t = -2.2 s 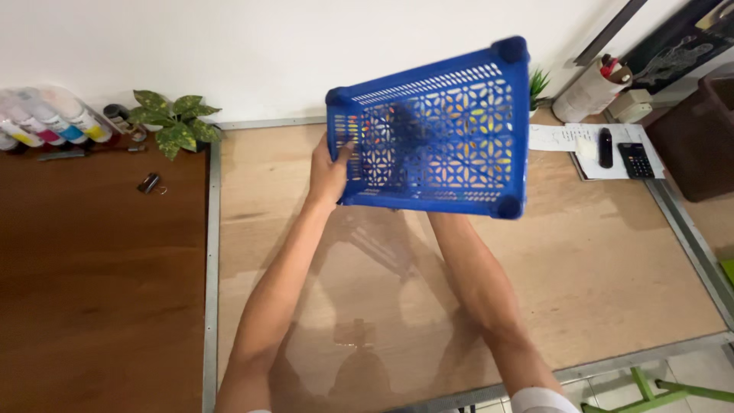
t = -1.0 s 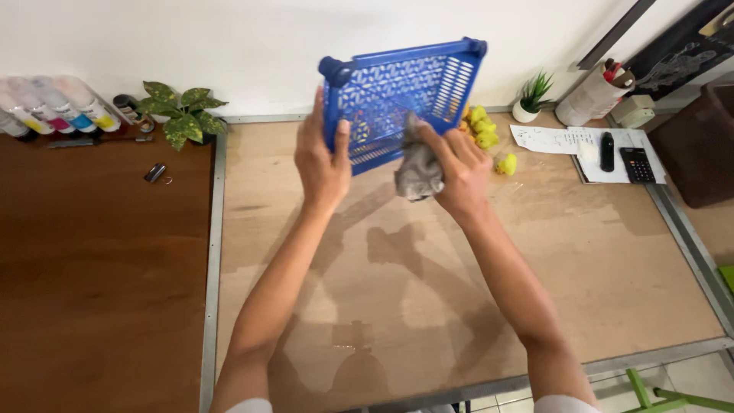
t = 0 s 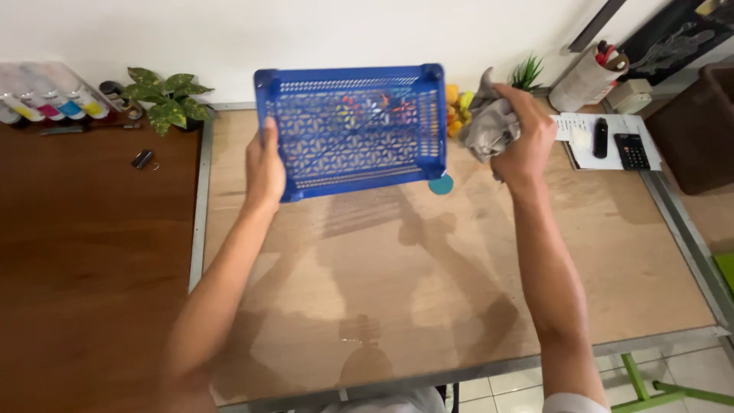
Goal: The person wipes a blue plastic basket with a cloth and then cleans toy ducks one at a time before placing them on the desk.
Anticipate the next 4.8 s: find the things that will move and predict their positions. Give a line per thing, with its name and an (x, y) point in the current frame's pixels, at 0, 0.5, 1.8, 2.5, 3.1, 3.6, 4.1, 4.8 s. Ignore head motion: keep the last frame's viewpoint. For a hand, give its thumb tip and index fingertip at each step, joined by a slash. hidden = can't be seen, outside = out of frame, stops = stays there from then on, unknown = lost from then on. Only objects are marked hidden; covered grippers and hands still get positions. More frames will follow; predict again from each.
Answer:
blue plastic basket: (351, 131) (373, 161) (334, 121) (338, 116) (356, 112) (362, 119) (350, 97) (349, 94)
gray cloth: (490, 122) (418, 146) (395, 162) (432, 154) (471, 149) (447, 140) (461, 135) (450, 132)
left hand: (268, 119)/(289, 122) (301, 148)/(311, 157) (332, 125)/(336, 95) (325, 129)/(336, 108) (311, 133)/(312, 117) (305, 141)/(298, 124) (262, 118)/(255, 94) (275, 124)/(278, 109)
right hand: (488, 128)/(498, 88) (439, 149)/(421, 114) (404, 146)/(398, 117) (426, 147)/(437, 112) (475, 145)/(475, 130) (442, 125)/(457, 99) (455, 128)/(479, 102) (445, 124)/(461, 97)

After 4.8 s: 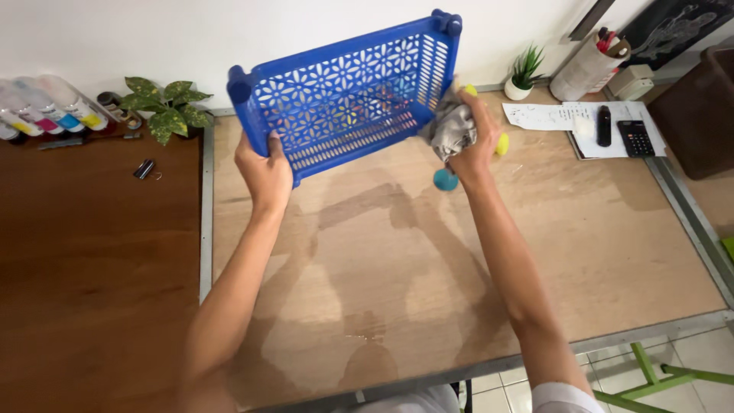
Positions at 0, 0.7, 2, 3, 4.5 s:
blue plastic basket: (346, 98) (353, 111) (356, 64) (357, 179) (384, 182)
gray cloth: (452, 128) (444, 122) (380, 200) (561, 150) (530, 181)
left hand: (274, 133)/(276, 118) (280, 135)/(280, 117) (319, 132)/(320, 121) (291, 170)/(298, 179) (321, 174)/(312, 189)
right hand: (446, 121)/(461, 93) (443, 125)/(456, 90) (383, 196)/(362, 183) (554, 133)/(580, 116) (534, 194)/(531, 151)

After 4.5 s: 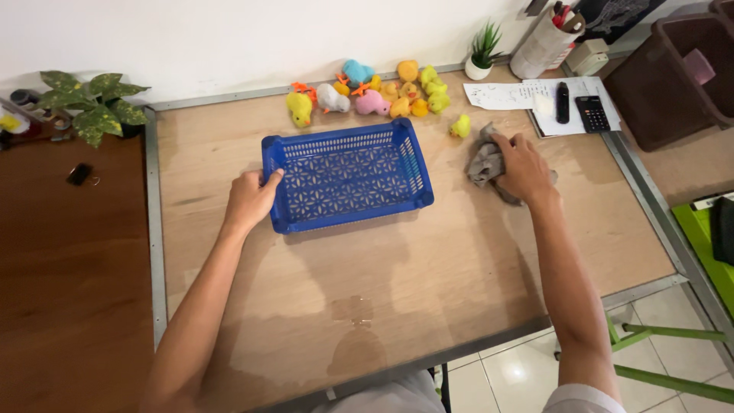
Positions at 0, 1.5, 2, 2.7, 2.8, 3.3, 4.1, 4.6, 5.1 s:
gray cloth: (493, 166) (512, 176) (512, 176) (512, 176) (512, 176) (512, 176) (516, 171) stops
yellow-green rubber duck: (461, 126) (441, 116) (386, 141) (387, 155) stops
yellow-green rubber duck: (438, 102) (438, 102) (438, 102) (438, 102) (438, 102) (438, 102) (438, 102) (452, 97) (467, 90)
left hand: (281, 171)/(273, 187) (264, 127)/(262, 144) (278, 141)/(269, 124) (282, 145)/(276, 137) (282, 144)/(277, 138) (277, 137)/(272, 134) (434, 113)/(436, 98) (447, 108)/(443, 108) (475, 106)/(472, 85)
right hand: (498, 180)/(493, 137) (438, 133)/(446, 103) (387, 157)/(386, 134) (383, 164)/(391, 150) (383, 163)/(391, 151) (402, 154)/(409, 139) (482, 150)/(491, 136) (476, 171)/(501, 133) (483, 164)/(503, 133)

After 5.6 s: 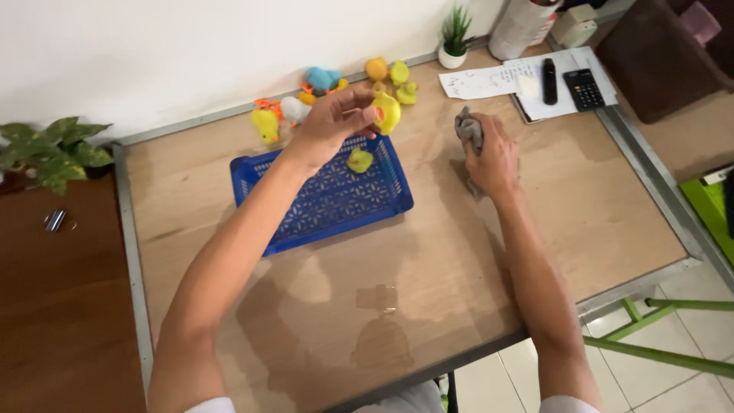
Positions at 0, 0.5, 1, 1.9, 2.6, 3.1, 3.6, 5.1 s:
gray cloth: (471, 140) (396, 154) (372, 149) (348, 139) (345, 141) (322, 161) (339, 146) (338, 167)
yellow-green rubber duck: (385, 112) (352, 136) (312, 136) (307, 126) (299, 124) (284, 119) (293, 123) (304, 143)
left hand: (374, 110)/(384, 103) (359, 153)/(353, 121) (315, 150)/(302, 125) (296, 133)/(289, 129) (281, 126)/(281, 121) (287, 131)/(273, 106) (294, 139)/(271, 105) (298, 156)/(293, 133)
right hand: (466, 140)/(471, 115) (393, 169)/(384, 134) (370, 148)/(364, 109) (340, 137)/(336, 105) (339, 140)/(336, 110) (324, 168)/(307, 138) (332, 157)/(322, 123) (333, 159)/(327, 130)

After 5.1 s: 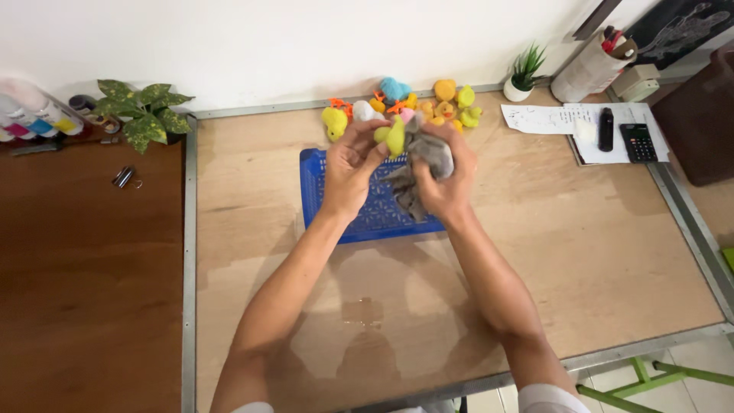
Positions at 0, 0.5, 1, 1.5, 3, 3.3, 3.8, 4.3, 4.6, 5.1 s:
gray cloth: (424, 163) (422, 167) (417, 163) (403, 159) (449, 141) (533, 109) (608, 102) (585, 101) (583, 101) (599, 100)
yellow-green rubber duck: (392, 137) (390, 137) (386, 133) (379, 132) (376, 151) (383, 152) (410, 182) (420, 186) stops
left hand: (386, 147)/(385, 125) (385, 148)/(380, 125) (385, 141)/(382, 114) (376, 139)/(377, 119) (381, 163)/(387, 127) (391, 163)/(397, 139) (411, 190)/(421, 174) (420, 189)/(428, 177) (422, 190)/(429, 177) (430, 155)/(431, 141)
right hand: (419, 155)/(423, 128) (418, 156)/(424, 129) (410, 158)/(412, 130) (397, 169)/(397, 141) (454, 134)/(450, 108) (547, 96)/(556, 69) (652, 77)/(665, 57) (632, 75)/(659, 60) (628, 76)/(653, 64) (639, 71)/(658, 53)

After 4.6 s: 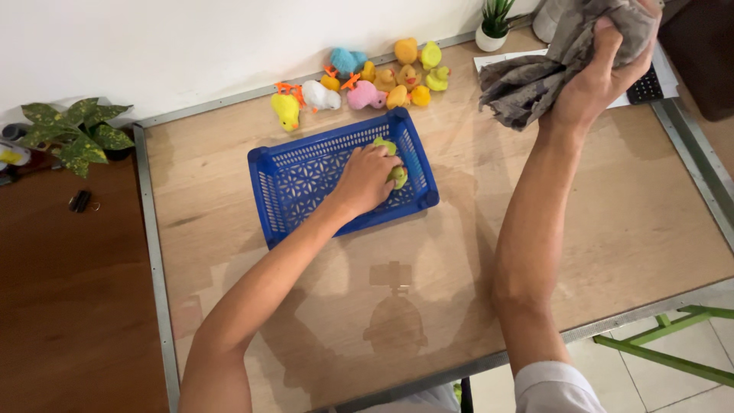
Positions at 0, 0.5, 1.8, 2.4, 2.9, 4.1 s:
gray cloth: (560, 64) (575, 64) (573, 69) (408, 132) (385, 164) (383, 150)
yellow-green rubber duck: (437, 78) (437, 78) (473, 53) (365, 101) (337, 137) (338, 127)
left hand: (393, 184)/(399, 169) (391, 148)/(392, 132) (469, 43)/(465, 36) (368, 117)/(366, 84) (346, 154)/(338, 118) (338, 152)/(316, 114)
right hand: (609, 29)/(641, 9) (619, 24)/outside (596, 32)/(606, 9) (402, 143)/(395, 105) (380, 176)/(372, 142) (377, 159)/(371, 125)

